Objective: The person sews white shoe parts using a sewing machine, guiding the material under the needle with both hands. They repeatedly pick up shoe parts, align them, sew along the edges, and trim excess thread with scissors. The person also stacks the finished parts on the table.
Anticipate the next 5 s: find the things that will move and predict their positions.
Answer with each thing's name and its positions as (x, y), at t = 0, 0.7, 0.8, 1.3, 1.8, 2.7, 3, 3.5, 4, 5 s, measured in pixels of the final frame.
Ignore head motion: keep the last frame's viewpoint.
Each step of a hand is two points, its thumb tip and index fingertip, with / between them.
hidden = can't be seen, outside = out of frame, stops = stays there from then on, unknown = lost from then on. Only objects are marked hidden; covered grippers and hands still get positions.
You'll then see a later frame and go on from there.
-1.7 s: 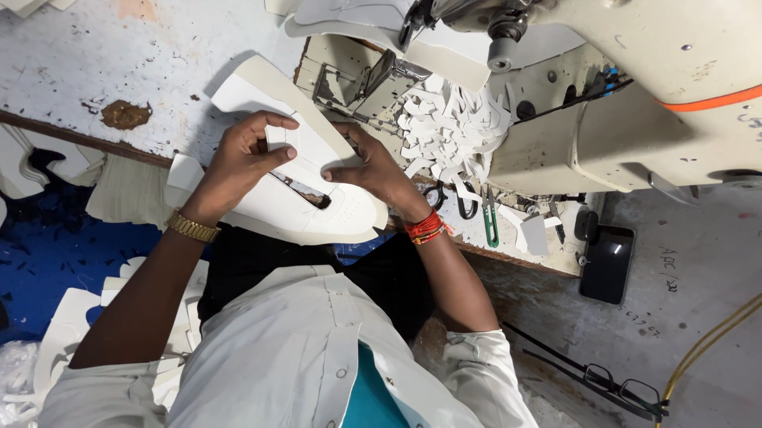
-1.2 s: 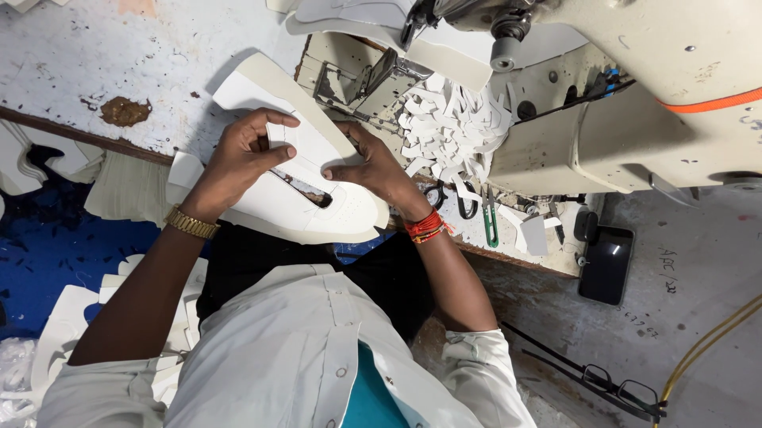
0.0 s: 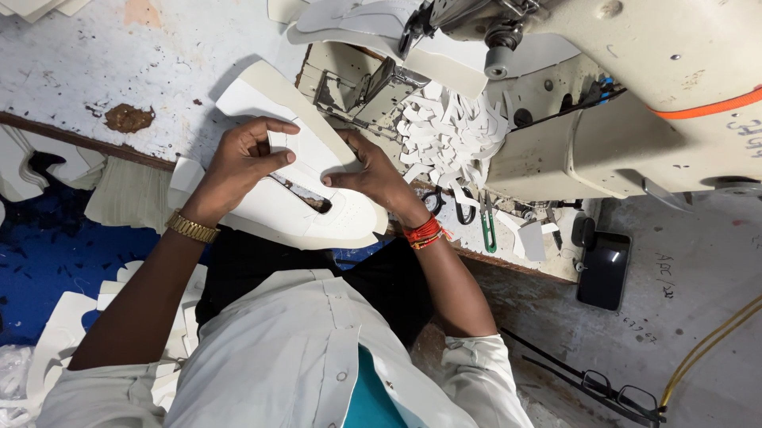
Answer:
white shoe upper: (305, 165) (307, 167) (306, 167) (305, 167) (307, 170) (335, 186) (366, 188) (397, 156) (398, 138) (403, 112)
left hand: (294, 157)/(299, 132) (299, 162)/(301, 132) (298, 162)/(300, 132) (297, 162)/(298, 132) (297, 162)/(299, 133) (324, 169)/(329, 145) (354, 172)/(363, 142) (391, 134)/(393, 99) (394, 109)/(396, 75) (410, 96)/(406, 72)
right hand: (323, 184)/(326, 135) (322, 185)/(326, 134) (322, 185)/(326, 133) (325, 188)/(325, 130) (323, 191)/(330, 120) (361, 215)/(349, 201) (394, 227)/(380, 207) (435, 179)/(421, 160) (434, 157)/(420, 138) (409, 149)/(421, 87)

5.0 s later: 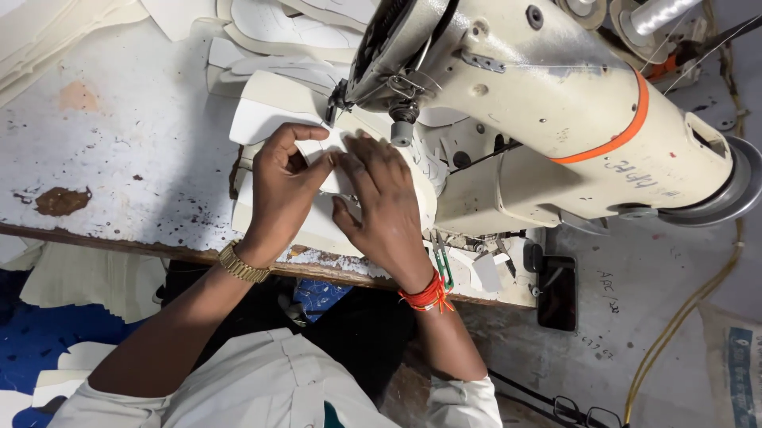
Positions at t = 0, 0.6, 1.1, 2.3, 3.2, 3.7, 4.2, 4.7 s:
white shoe upper: (327, 172) (333, 157) (319, 155) (325, 156) (317, 160) (310, 159) (310, 174) (310, 180)
left hand: (333, 157)/(327, 138) (340, 143)/(326, 129) (324, 135)/(318, 129) (315, 140)/(313, 105) (321, 111)/(330, 116) (335, 111)/(339, 111) (307, 150)/(300, 119) (316, 151)/(327, 142)
right hand: (337, 203)/(337, 151) (361, 181)/(352, 148) (332, 188)/(331, 141) (339, 191)/(332, 151) (316, 183)/(330, 134) (305, 183)/(329, 133) (332, 175)/(329, 157) (332, 180)/(328, 162)

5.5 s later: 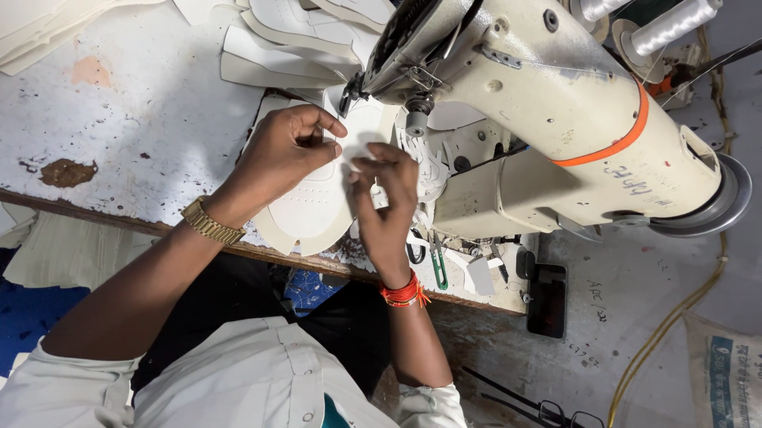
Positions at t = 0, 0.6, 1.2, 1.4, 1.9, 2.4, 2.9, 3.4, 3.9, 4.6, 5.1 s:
white shoe upper: (327, 170) (335, 172) (339, 164) (336, 161) (331, 158) (331, 152) (325, 148) (328, 134) (322, 120) (331, 82) (318, 86)
left hand: (337, 150)/(342, 138) (340, 153)/(344, 135) (339, 147)/(346, 127) (339, 144)/(345, 129) (341, 135)/(328, 129) (343, 143)/(339, 102) (341, 143)/(349, 102) (343, 126)/(355, 86) (345, 139)/(362, 102) (359, 152)/(317, 79) (363, 167)/(317, 95)
right hand: (357, 178)/(355, 161) (349, 174)/(362, 138) (346, 172)/(364, 140) (345, 170)/(364, 138) (344, 163)/(364, 131) (344, 160)/(362, 130) (338, 164)/(359, 133) (344, 146)/(366, 119) (351, 134)/(376, 111) (580, 182)/(586, 163) (744, 173)/(724, 185)

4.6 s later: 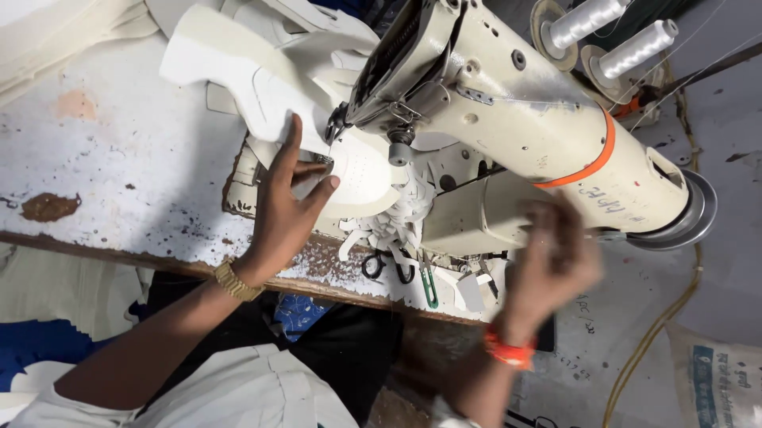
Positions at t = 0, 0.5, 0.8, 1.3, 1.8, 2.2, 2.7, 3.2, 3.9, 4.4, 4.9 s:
white shoe upper: (304, 125) (290, 129) (343, 203) stops
white shoe upper: (304, 65) (304, 65) (304, 65) (297, 90) (284, 109) (262, 110) (153, 168) (167, 168) (189, 167) (189, 175) (202, 132)
green thread snips: (429, 283) (429, 283) (429, 283) (425, 293) (450, 308) (378, 274) (291, 198) (274, 190) (291, 192) (282, 195) (400, 273)
sewing machine handwheel: (688, 214) (681, 214) (696, 214) (677, 227) stops
left hand: (337, 181)/(294, 113) (342, 196)/(294, 128) (291, 152)/(263, 105) (309, 74)/(319, 84) (234, 79)/(241, 104) (212, 177)/(234, 157) (168, 163)/(162, 98) (179, 180)/(167, 118) (157, 161)/(140, 94) (157, 166)/(138, 95) unknown
right hand: (549, 207)/(553, 189) (699, 192)/(683, 203) (714, 239)/(713, 238) (421, 293)/(435, 285) (438, 309)/(448, 306) (359, 279)/(379, 250) (281, 208)/(293, 183) (253, 195)/(276, 180) (261, 202)/(278, 185) (253, 201)/(266, 190) (370, 266)/(385, 258)

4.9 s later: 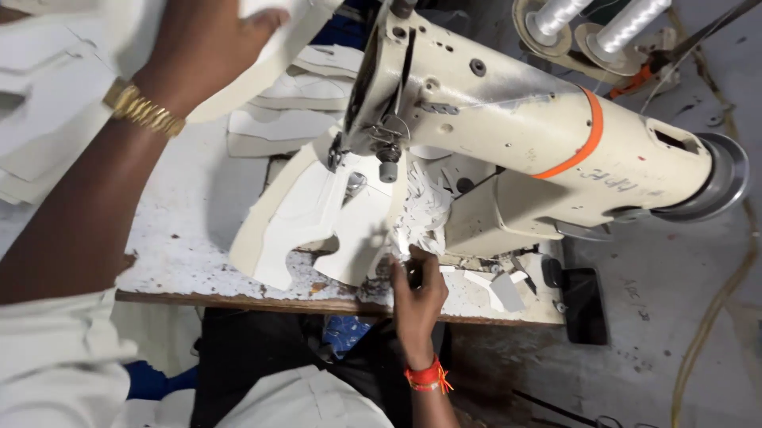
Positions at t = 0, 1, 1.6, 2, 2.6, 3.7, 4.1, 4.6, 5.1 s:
white shoe upper: (327, 208) (284, 200) (284, 187) (288, 166) (297, 172) (302, 146) (284, 143) (257, 140) (236, 139)
white shoe upper: (190, 160) (202, 87) stops
green thread snips: (411, 264) (397, 276) stops
right hand: (388, 262)/(402, 252) (319, 203)/(331, 174) (326, 182)/(335, 157) (332, 169)/(337, 148) (334, 157)/(333, 152) (350, 200)/(370, 171) (375, 155)/(391, 133) (412, 205)/(430, 175) (372, 266)/(376, 246)

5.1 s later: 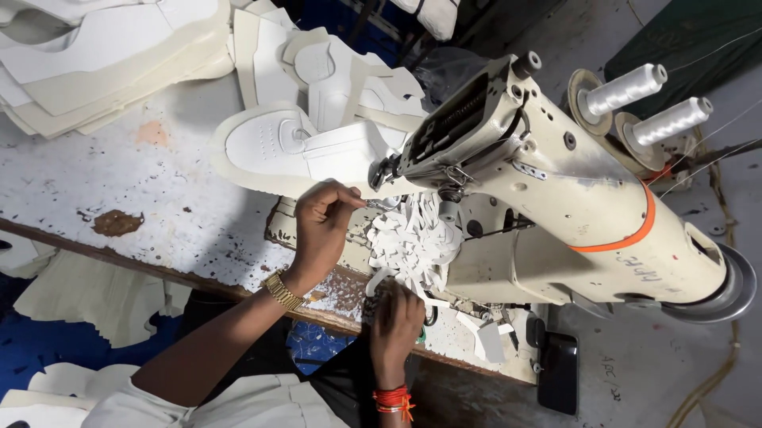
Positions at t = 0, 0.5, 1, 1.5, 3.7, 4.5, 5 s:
white shoe upper: (310, 152) (310, 152) (310, 152) (338, 115) (323, 156) stops
white shoe upper: (107, 42) (107, 42) (107, 42) (107, 42) (77, 29) (193, 238) (222, 264)
small white strip: (376, 281) (376, 281) (376, 281) (376, 281) hidden (266, 269) (307, 268)
left hand: (356, 200)/(361, 207) (350, 204)/(359, 207) (353, 197)/(361, 203) (353, 148)/(342, 91) (186, 70)/(140, 6) (217, 216)/(198, 175) (240, 244)/(244, 220)

